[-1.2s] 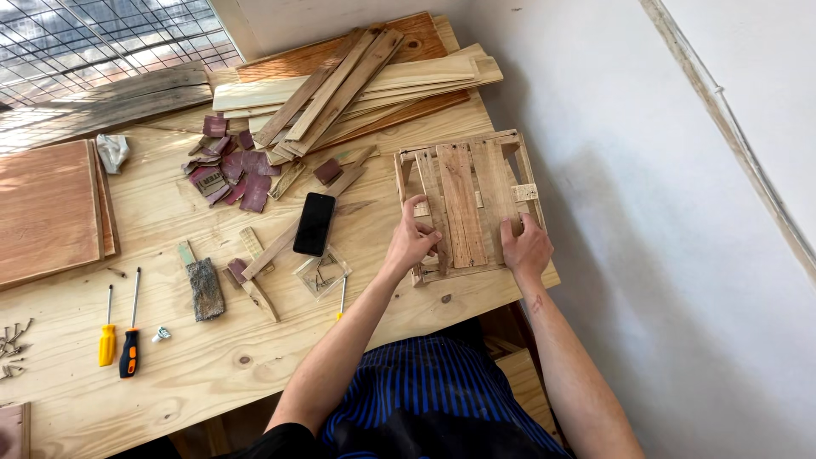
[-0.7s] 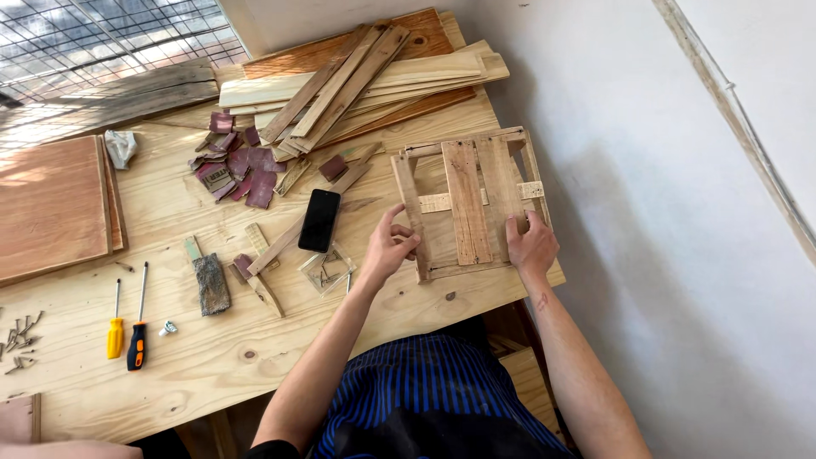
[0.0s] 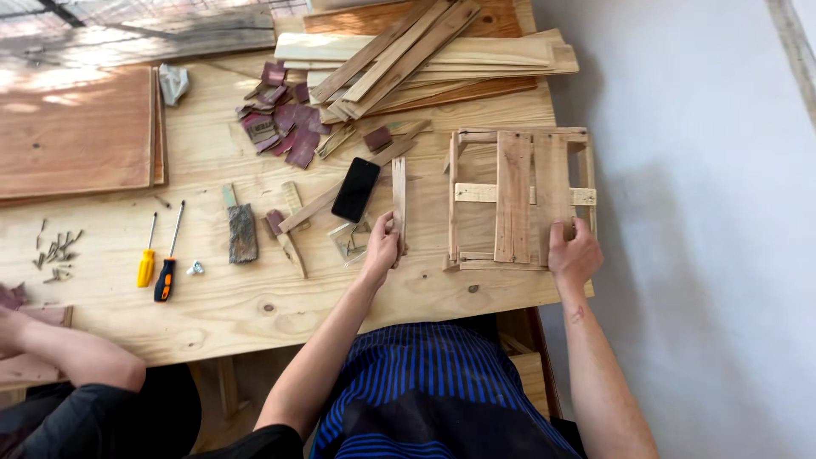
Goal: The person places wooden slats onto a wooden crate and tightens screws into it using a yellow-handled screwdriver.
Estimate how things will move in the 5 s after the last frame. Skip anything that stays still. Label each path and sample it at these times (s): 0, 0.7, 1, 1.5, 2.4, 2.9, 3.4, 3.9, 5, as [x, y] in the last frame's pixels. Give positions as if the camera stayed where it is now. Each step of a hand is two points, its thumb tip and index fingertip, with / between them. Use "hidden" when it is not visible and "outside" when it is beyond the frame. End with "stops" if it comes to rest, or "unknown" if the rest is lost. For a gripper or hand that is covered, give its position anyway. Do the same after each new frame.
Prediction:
short green-tipped wood piece: [411, 135] [411, 135] [411, 135] [411, 135] [411, 135] [411, 135] [421, 136] [416, 140] [407, 171]
left hand: [395, 229]/[396, 213] [394, 213]/[399, 199] [341, 197]/[324, 185] [331, 207]/[325, 198] [391, 151]/[390, 131] [399, 137]/[403, 135] [409, 158]/[405, 139] [395, 147]/[389, 134] [398, 160]/[399, 163]

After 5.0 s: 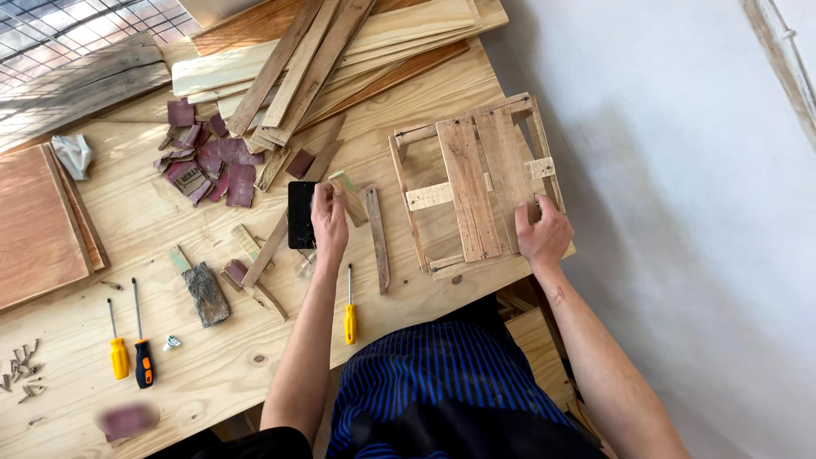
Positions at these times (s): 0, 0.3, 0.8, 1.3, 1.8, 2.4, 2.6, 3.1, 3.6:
short green-tipped wood piece: [348, 199] [401, 181] [427, 159] [426, 162] [422, 168] [429, 163] [431, 164] [430, 160] [420, 159]
left hand: [335, 189]/[338, 190] [397, 172]/[390, 157] [425, 157]/[411, 142] [428, 154]/[422, 135] [419, 163]/[411, 153] [419, 157]/[425, 150] [419, 158]/[428, 151] [429, 171]/[436, 166] [412, 158]/[418, 150]

